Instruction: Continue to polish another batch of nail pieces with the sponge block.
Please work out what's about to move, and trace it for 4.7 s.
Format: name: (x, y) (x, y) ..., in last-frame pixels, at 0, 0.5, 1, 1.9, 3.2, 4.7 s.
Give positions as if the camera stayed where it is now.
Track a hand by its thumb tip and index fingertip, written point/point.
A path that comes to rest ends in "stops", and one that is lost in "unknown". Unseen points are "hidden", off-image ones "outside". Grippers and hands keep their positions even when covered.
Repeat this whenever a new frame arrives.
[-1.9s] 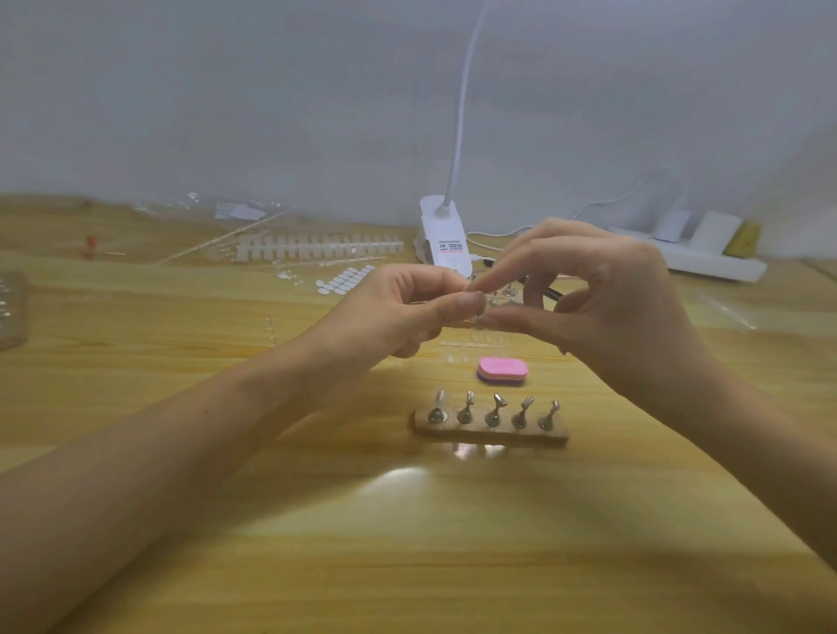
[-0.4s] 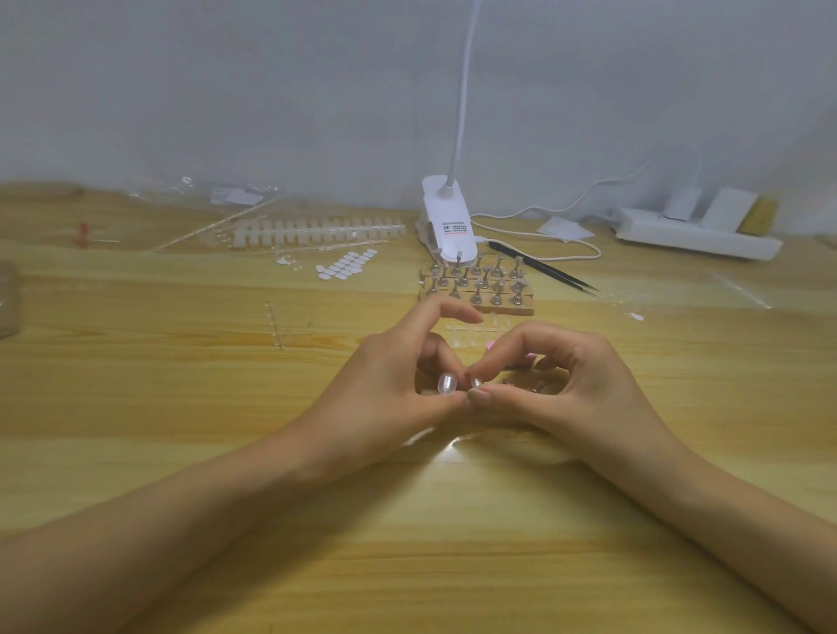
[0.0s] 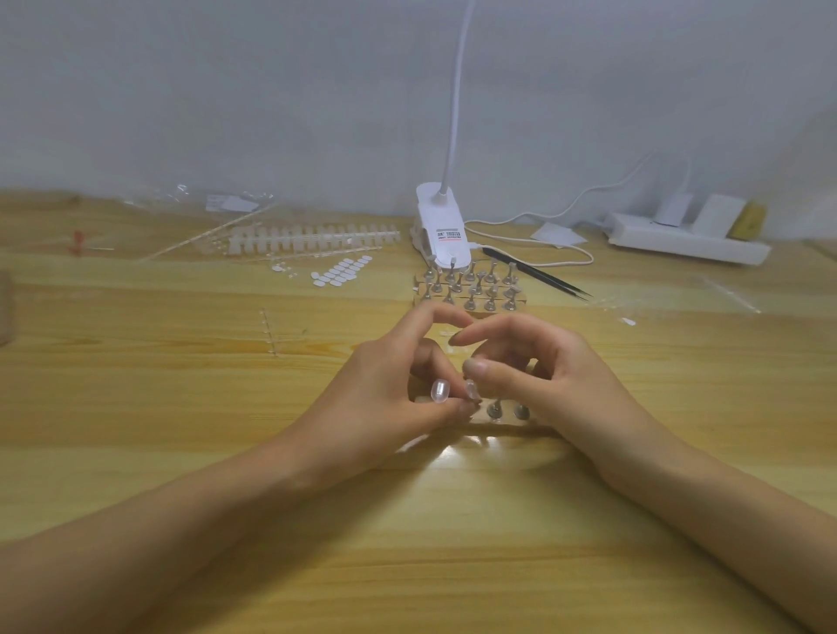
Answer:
clear plastic nail tip strip: (464, 336) (464, 336) (464, 336) (464, 336) (483, 336) (504, 295)
left hand: (478, 404)/(483, 326) (486, 401)/(479, 307) (477, 402)/(481, 313) (475, 405)/(482, 318) (477, 351)/(467, 321) (474, 301)/(465, 306)
right hand: (464, 368)/(454, 348) (455, 409)/(474, 391) (469, 400)/(472, 391) (458, 375)/(468, 361) (494, 344)/(498, 325) (509, 314)/(511, 300)

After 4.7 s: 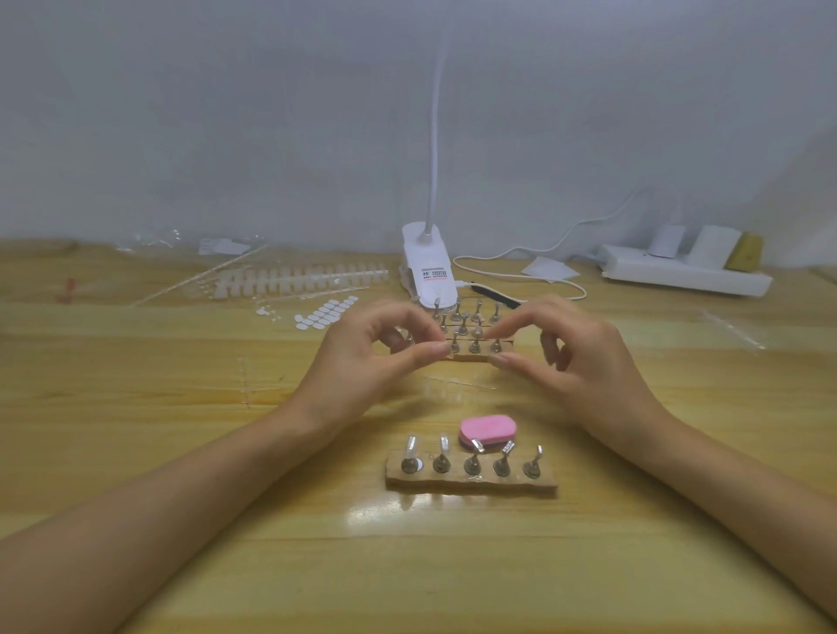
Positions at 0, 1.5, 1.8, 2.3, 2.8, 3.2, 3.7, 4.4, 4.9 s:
pink sponge buffer block: (488, 429) (486, 358) (465, 395) (484, 362) (471, 385) (478, 373) (470, 391) (481, 367) (472, 386)
clear nail tip: (450, 342) (462, 356) (464, 364) (463, 358) (463, 359) (464, 360) (468, 367) (464, 359) (464, 359)
clear plastic nail tip strip: (481, 340) (446, 383) (446, 383) (446, 383) (446, 383) (446, 383) (446, 383) (446, 383) hidden
left hand: (451, 346)/(442, 351) (461, 357)/(450, 360) (460, 361)/(452, 363) (465, 360)/(453, 362) (463, 363)/(453, 363) (465, 364)/(454, 366) (467, 369)/(457, 373) (466, 364)/(454, 368) (462, 363)/(452, 367)
right hand: (489, 359)/(492, 343) (497, 359)/(489, 348) (484, 375)/(476, 364) (495, 356)/(487, 347) (484, 375)/(478, 363) (487, 372)/(479, 357) (483, 374)/(474, 363) (493, 369)/(485, 354) (487, 373)/(479, 358)

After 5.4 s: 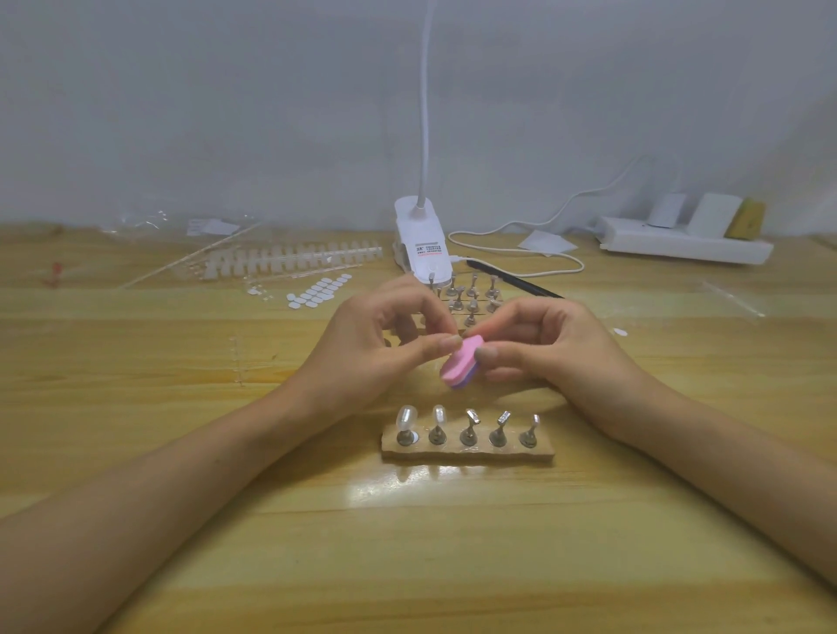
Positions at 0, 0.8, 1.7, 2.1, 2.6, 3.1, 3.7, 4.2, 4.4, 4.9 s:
pink sponge buffer block: (460, 362) (463, 363) (461, 362) (461, 360) (461, 359) (462, 357) (461, 362) (459, 369) (456, 378) (464, 355)

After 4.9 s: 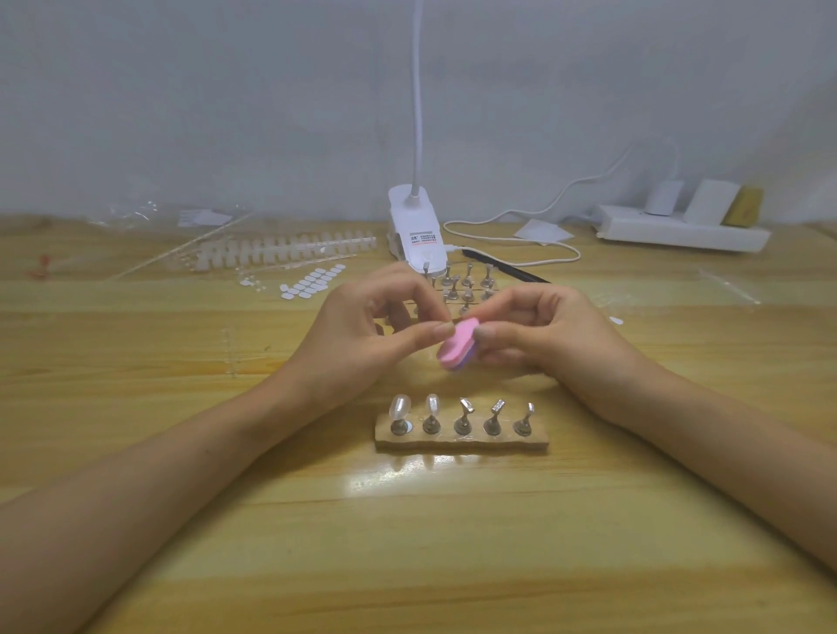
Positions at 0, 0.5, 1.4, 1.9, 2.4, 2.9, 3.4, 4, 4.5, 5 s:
pink sponge buffer block: (458, 344) (456, 347) (456, 359) (465, 333) (461, 354) (463, 338) (453, 364) (462, 342) (456, 355) (482, 343)
right hand: (473, 338)/(461, 326) (471, 339)/(461, 327) (468, 341)/(458, 329) (477, 326)/(466, 317) (474, 339)/(463, 331) (481, 323)/(469, 316) (468, 347)/(457, 334) (478, 330)/(469, 320) (470, 339)/(461, 328) (493, 352)/(488, 328)

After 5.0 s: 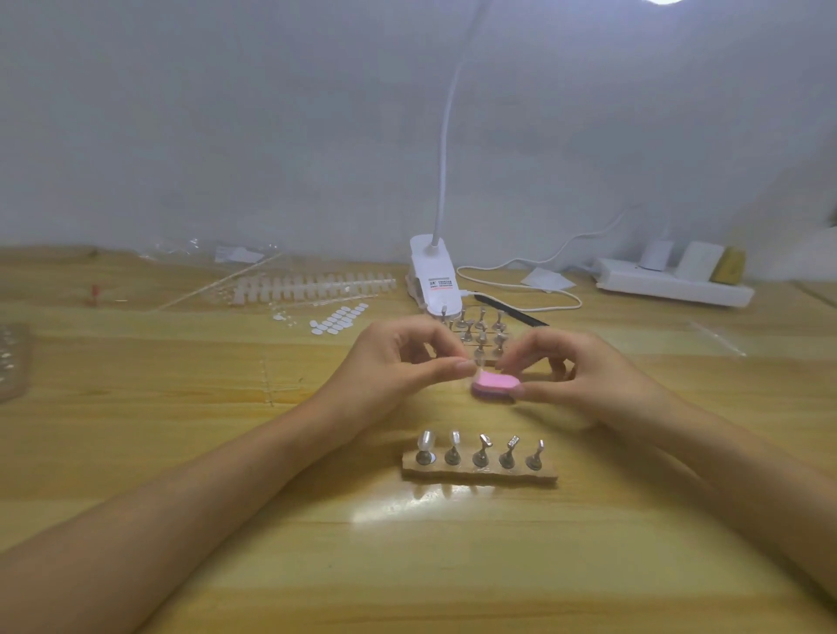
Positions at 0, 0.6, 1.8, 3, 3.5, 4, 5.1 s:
clear nail tip: (476, 365) (501, 366) (508, 425) (483, 443) stops
left hand: (482, 369)/(472, 370) (515, 365)/(494, 379) (510, 473)/(506, 368) (497, 453)/(497, 369) (491, 454)/(497, 370) (497, 456)/(498, 370) (502, 452)/(497, 367)
right hand: (505, 392)/(502, 370) (507, 381)/(496, 357) (508, 434)/(510, 414) (480, 449)/(484, 440) (491, 454)/(489, 428) (482, 452)/(486, 441) (479, 459)/(487, 445)

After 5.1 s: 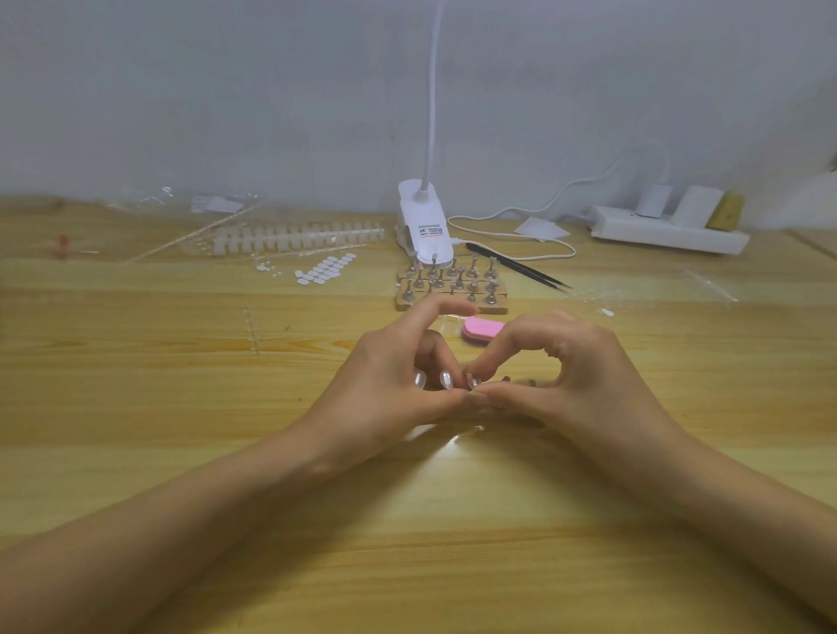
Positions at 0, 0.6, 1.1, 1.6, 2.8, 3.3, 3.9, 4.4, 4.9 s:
clear nail tip: hidden hidden hidden hidden (470, 321) (472, 330) (492, 299) (470, 331) (438, 301)
left hand: (492, 392)/(488, 308) (485, 397)/(489, 312) (482, 398)/(494, 315) (492, 335)/(473, 254) (453, 340)/(456, 332) (455, 322)/(446, 321) (445, 332)/(436, 303) (471, 338)/(472, 301) (437, 301)/(433, 295)
right hand: (469, 400)/(477, 386) (460, 365)/(454, 355) (459, 367)/(456, 353) (549, 273)/(539, 268) (469, 321)/(478, 316) (470, 329)/(483, 330) (494, 303)/(499, 306) (466, 330)/(485, 324) (488, 312)/(473, 276)

